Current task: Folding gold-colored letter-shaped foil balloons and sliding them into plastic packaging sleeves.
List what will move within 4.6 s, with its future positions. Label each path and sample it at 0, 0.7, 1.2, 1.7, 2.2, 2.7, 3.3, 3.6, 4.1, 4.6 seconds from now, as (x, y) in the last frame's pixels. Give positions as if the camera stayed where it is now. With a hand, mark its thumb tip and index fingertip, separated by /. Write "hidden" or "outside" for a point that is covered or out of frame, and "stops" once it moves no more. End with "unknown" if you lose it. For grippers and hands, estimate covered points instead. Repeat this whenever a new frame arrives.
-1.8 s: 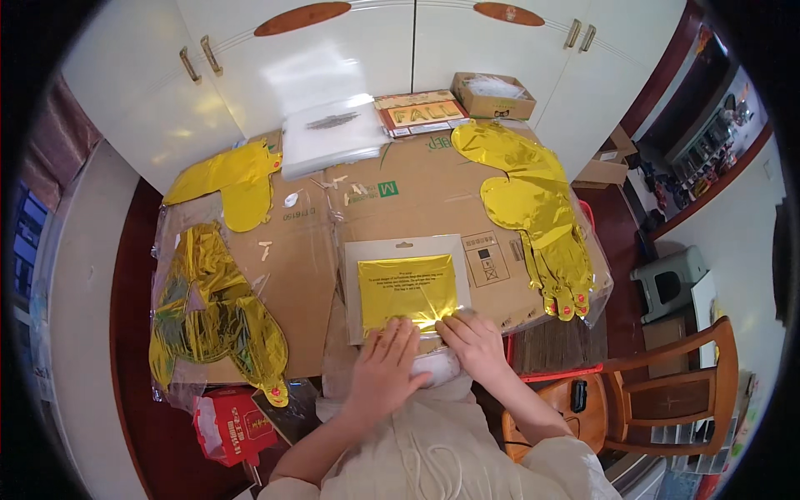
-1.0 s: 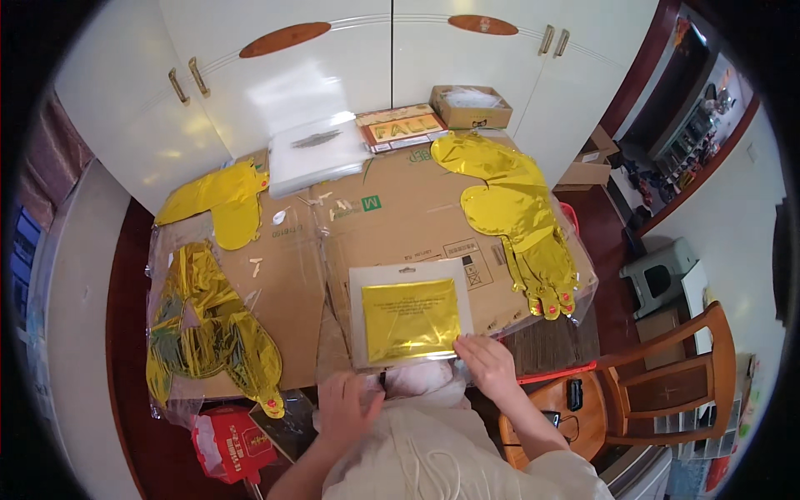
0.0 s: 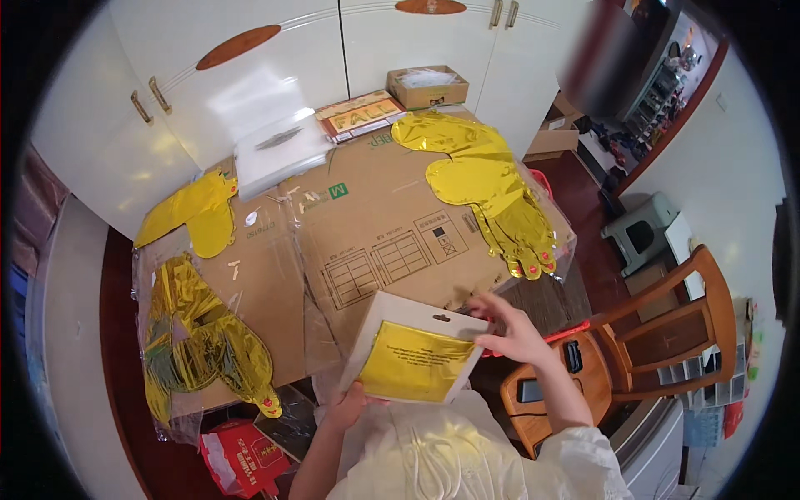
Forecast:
packaged gold balloon in plastic sleeve: (415, 352) (463, 350) (514, 322) (492, 329) (473, 335) (504, 321) hidden hidden hidden hidden
gold letter A foil balloon: (200, 335) (200, 335) (200, 335) (200, 335) (200, 335) (200, 335) (200, 335) (200, 335) (219, 336) (214, 338)
left hand: (355, 382)/(370, 366) (390, 373)/(391, 356) (400, 386)/(401, 375) (498, 317)/(486, 308) (465, 320)/(463, 318) (510, 318)/(492, 297) (367, 423)/(376, 397) (205, 420)/(194, 412) (168, 417)/(173, 416) (159, 415)/(164, 414)
right hand: (475, 337)/(481, 297) (510, 339)/(509, 334) (539, 320)/(542, 315) (502, 323)/(511, 318) (490, 310)/(489, 306) (515, 308)/(507, 308) (426, 390)/(409, 380) (238, 403)/(227, 392) (181, 416)/(176, 410) (167, 401)/(166, 398)

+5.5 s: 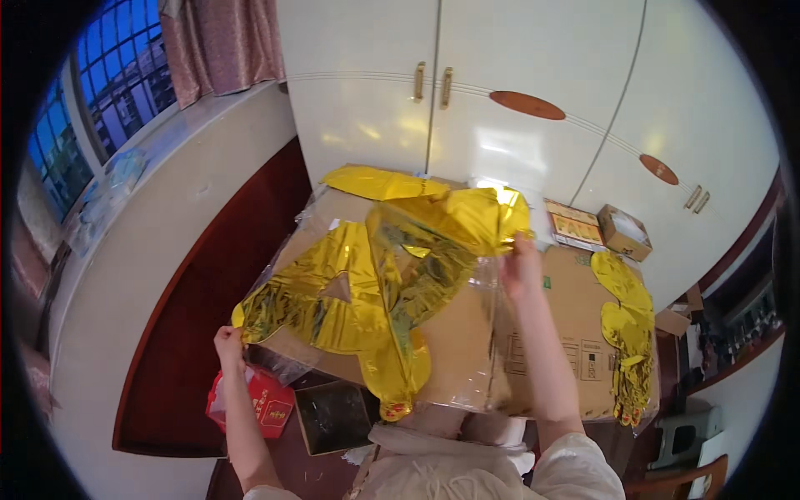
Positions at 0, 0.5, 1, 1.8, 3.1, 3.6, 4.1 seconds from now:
gold letter A foil balloon: (419, 269) (513, 339) (538, 341) (481, 325) stops
gold letter F foil balloon: (629, 322) (629, 322) (629, 322) (629, 322) (629, 322) (637, 323) (654, 308)
left hand: (238, 327)/(234, 332) (225, 321)/(209, 312) (475, 380)/(490, 342) (477, 381)/(476, 341) (463, 371)/(455, 331) (547, 352)/(551, 322) (578, 338)/(569, 288)
right hand: (513, 232)/(510, 228) (599, 372)/(600, 367) (707, 402)/(731, 344) (735, 420)/(773, 324) (579, 385)/(591, 361) (614, 337)/(615, 337) (645, 332)/(643, 321)

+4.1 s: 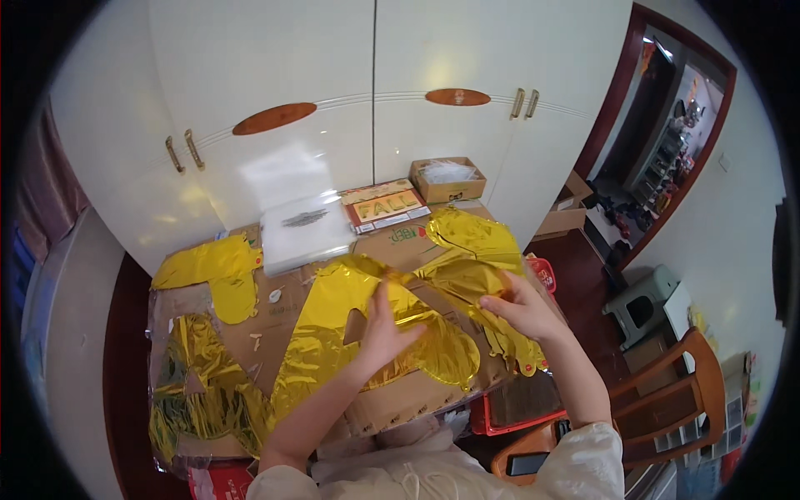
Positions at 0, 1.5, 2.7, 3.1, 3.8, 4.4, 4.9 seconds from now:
gold letter F foil balloon: (475, 269) (325, 239) (384, 365) (390, 360) (387, 361) (383, 360) (378, 364)
left hand: (419, 324)/(384, 282) (263, 219)/(269, 212) (373, 361)/(361, 327) (382, 344)/(372, 311) (376, 340)/(364, 310) (369, 339)/(359, 309) (374, 333)/(359, 301)
right hand: (481, 296)/(477, 281) (383, 234)/(378, 228) (422, 338)/(407, 302) (438, 334)/(412, 304) (466, 365)/(479, 351) (444, 415)/(452, 407) (441, 400)/(452, 366)

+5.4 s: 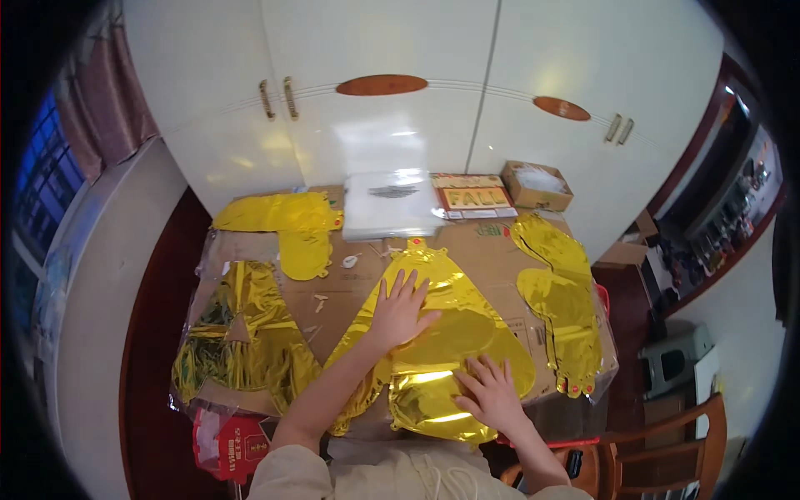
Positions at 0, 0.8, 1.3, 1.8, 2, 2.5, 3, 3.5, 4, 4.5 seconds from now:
gold letter L foil balloon: (295, 219) (296, 217) (292, 217) (291, 215) (291, 215) (291, 216) (292, 217) (288, 216) (260, 196) (84, 167)
left hand: (430, 311)/(421, 278) (301, 256)/(296, 249) (291, 249)/(288, 249) (291, 258)/(294, 243) (295, 259)/(288, 243) (301, 259)/(292, 246) (303, 255)/(298, 247) (288, 247)/(288, 249) (216, 217)/(218, 221) (42, 195)/(47, 190)
right hand: (458, 399)/(460, 371) (352, 292)/(345, 276) (320, 276)/(322, 270) (314, 261)/(318, 258) (309, 261)/(314, 256) (308, 261)/(314, 254) (310, 256)/(314, 251) (302, 272)/(304, 259) (303, 269)/(307, 244) (299, 269)/(305, 238)

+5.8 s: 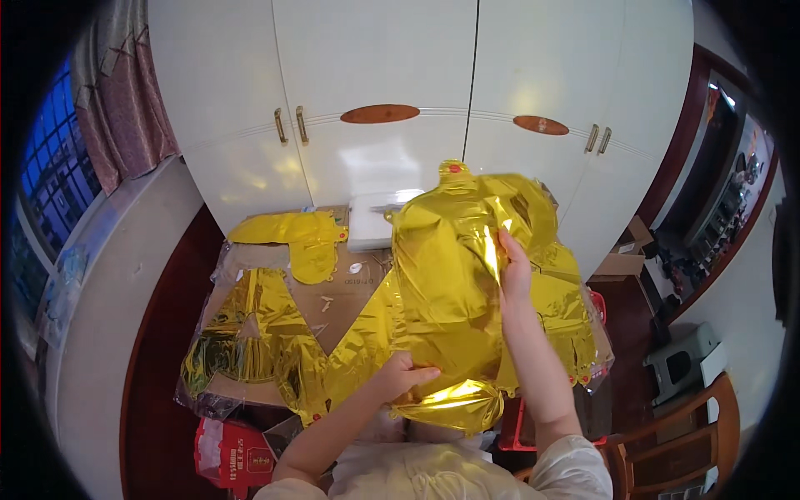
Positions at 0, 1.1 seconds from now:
gold letter L foil balloon: (456, 269) (425, 338)
left hand: (438, 368)/(443, 350) (391, 309)/(401, 298)
right hand: (505, 230)/(487, 221) (489, 392)/(474, 383)

